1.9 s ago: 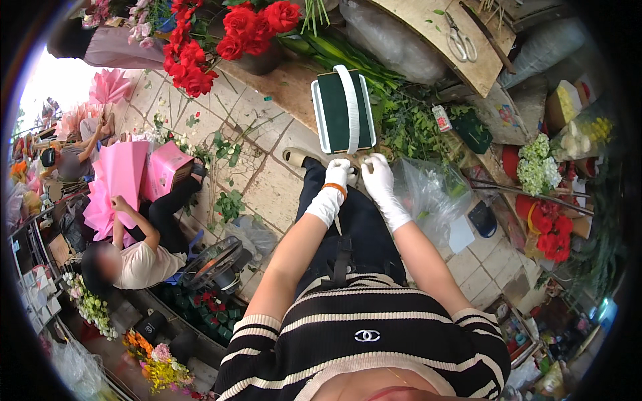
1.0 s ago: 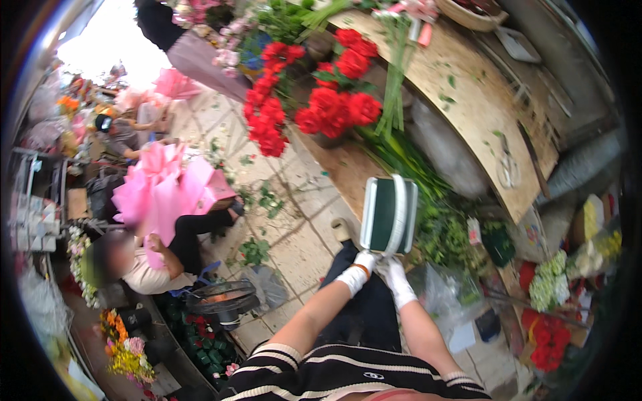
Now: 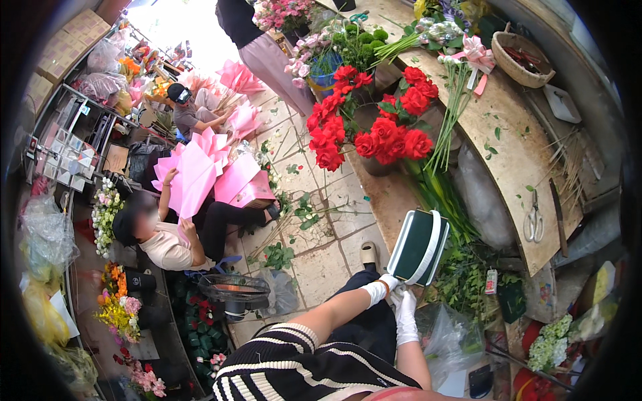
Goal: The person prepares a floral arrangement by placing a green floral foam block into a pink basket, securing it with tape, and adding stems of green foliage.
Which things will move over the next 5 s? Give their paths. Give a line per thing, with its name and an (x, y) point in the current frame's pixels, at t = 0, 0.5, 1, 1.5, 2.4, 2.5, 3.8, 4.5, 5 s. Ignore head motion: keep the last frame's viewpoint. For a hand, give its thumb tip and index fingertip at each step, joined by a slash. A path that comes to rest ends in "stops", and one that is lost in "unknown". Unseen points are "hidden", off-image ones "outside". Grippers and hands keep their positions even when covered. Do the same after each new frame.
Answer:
small roll of clear tape: (398, 293) (397, 297) (391, 294) (384, 290) (395, 283) (395, 284) (452, 189) (437, 208) (433, 206)
left hand: (405, 281)/(403, 278) (402, 280)/(401, 281) (407, 283)/(404, 281) (399, 280)/(400, 283) (365, 267)/(363, 262) (364, 263)/(363, 257) (410, 267)/(419, 249) unknown
right hand: (403, 291)/(402, 285) (401, 292)/(400, 289) (421, 290)/(416, 285) (406, 281)/(398, 283) (403, 280)/(395, 279) (403, 281)/(395, 280) (450, 193)/(449, 195) (433, 206)/(436, 210) (417, 216)/(421, 214)

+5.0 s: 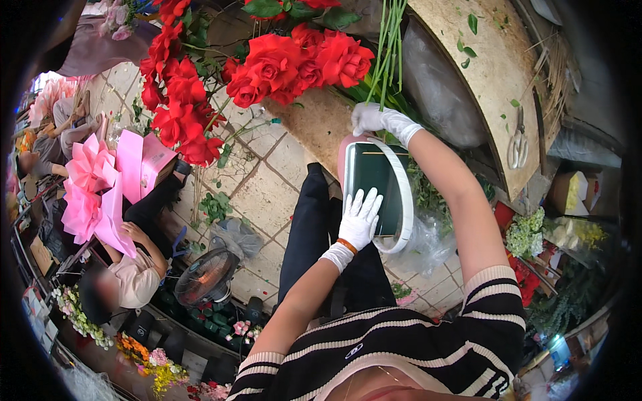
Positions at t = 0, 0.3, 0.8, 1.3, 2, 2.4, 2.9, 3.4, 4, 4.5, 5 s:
small roll of clear tape: (379, 125) (378, 132) (376, 146) (396, 199) (376, 268) (368, 260) (373, 258) (365, 240) hidden hidden (424, 268)
left hand: (376, 218)/(380, 196) (377, 215)/(381, 193) (361, 232)/(377, 190) (367, 203)/(376, 182) (364, 204)/(373, 181) (365, 210)/(373, 182) (367, 217)/(371, 185) (364, 217)/(369, 186) (355, 210)/(362, 183) (361, 208)/(368, 187) (361, 206)/(369, 186)
right hand: (358, 135)/(361, 130) (365, 131)/(361, 125) (374, 160)/(373, 145) (383, 208)/(394, 197) (374, 267)/(381, 270) (368, 257)/(373, 260) (372, 256)/(378, 259) (366, 234)/(369, 236) (369, 215)/(370, 210) (376, 219)/(381, 213) (414, 270)/(421, 263)

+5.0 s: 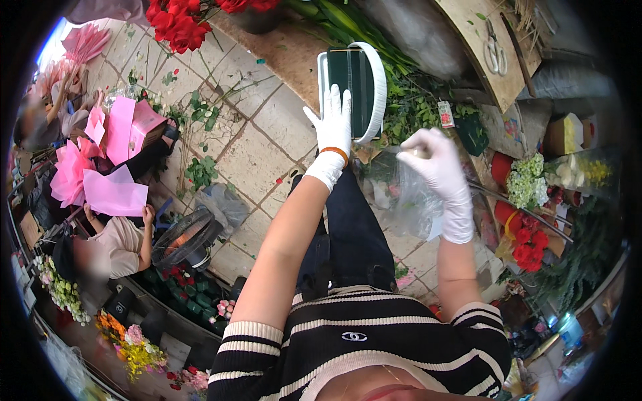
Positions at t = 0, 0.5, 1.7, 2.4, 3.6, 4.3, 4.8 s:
small roll of clear tape: (414, 153) (387, 14) (340, 32) (363, 211) (426, 113) (371, 12) (409, 59)
left hand: (340, 115)/(346, 91) (343, 123)/(349, 100) (342, 116)/(349, 92) (340, 112)/(345, 88) (340, 116)/(346, 92) (343, 126)/(351, 102) (344, 134)/(352, 95)
right hand: (402, 155)/(410, 148) (380, 12)/(383, 11) (334, 41)/(347, 36) (356, 204)/(361, 211) (417, 112)/(418, 107) (367, 2)/(369, 6) (413, 50)/(409, 44)

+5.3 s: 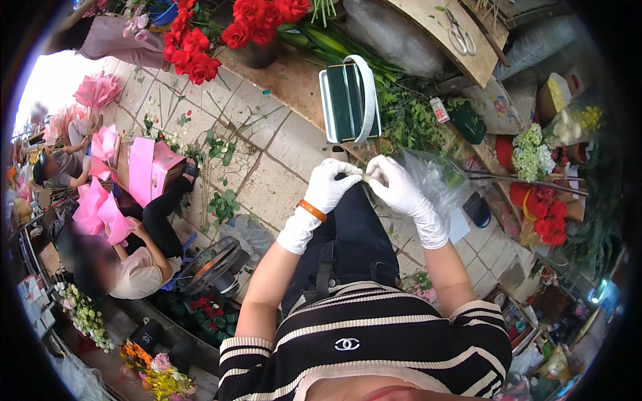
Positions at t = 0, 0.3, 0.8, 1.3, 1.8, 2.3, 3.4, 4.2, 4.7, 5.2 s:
small roll of clear tape: (369, 177) (383, 170) (380, 151) (355, 158) (348, 159) (360, 154) hidden hidden hidden hidden
left hand: (358, 179)/(356, 169) (356, 166)/(353, 165) (354, 153)/(349, 154) (347, 150)/(341, 149) (353, 146)/(342, 148) (365, 144)/(366, 150) (279, 175)/(276, 176) (275, 207)/(273, 206) (292, 218)/(292, 219) (293, 196)/(292, 196)
right hand: (373, 182)/(374, 172) (377, 171)/(383, 166) (372, 147)/(379, 149) (359, 148)/(360, 149) (356, 151)/(348, 149) (367, 146)/(361, 150) (369, 140)/(370, 144) (358, 140)/(361, 141) (366, 133)/(369, 118) (363, 129)/(361, 120)

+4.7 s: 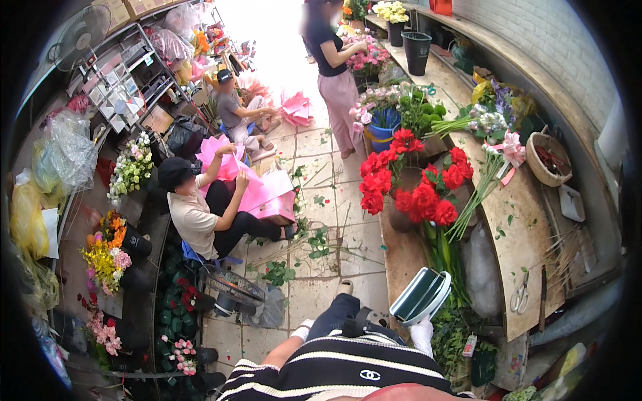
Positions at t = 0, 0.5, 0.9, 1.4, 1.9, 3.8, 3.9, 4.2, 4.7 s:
left hand: (319, 328)/(318, 329) (334, 319)/(332, 319) (327, 311)/(324, 306) (321, 313)/(317, 310) (322, 313)/(318, 309) (323, 315)/(320, 310) (322, 315)/(319, 311) (322, 316)/(318, 311) (329, 303)/(325, 296)
right hand: (415, 324)/(425, 316) (415, 320)/(419, 314) (420, 320)/(419, 316) (415, 321)/(414, 317) (415, 322)/(416, 319) (414, 315)/(415, 314) (413, 315)/(414, 314) (412, 316)/(413, 315) (409, 315)/(409, 312)

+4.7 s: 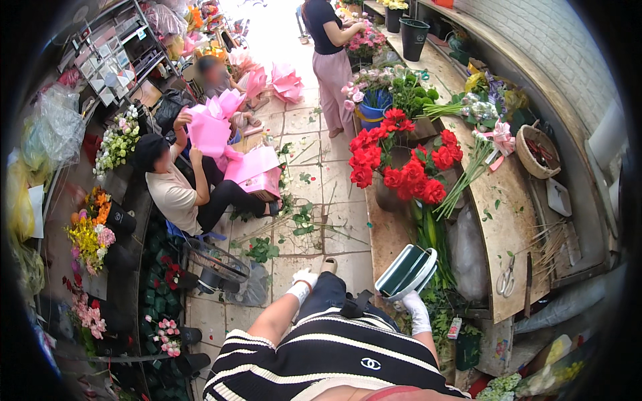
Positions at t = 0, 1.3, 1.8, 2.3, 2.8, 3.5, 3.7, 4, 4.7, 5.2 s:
left hand: (314, 277)/(310, 270) (398, 285)/(410, 272) (398, 285)/(410, 272) (389, 294)/(409, 273) (328, 275)/(326, 272) (326, 274)/(321, 268) (320, 277)/(315, 273) (319, 277)/(313, 275) (314, 278)/(309, 276) (320, 193)/(318, 189)

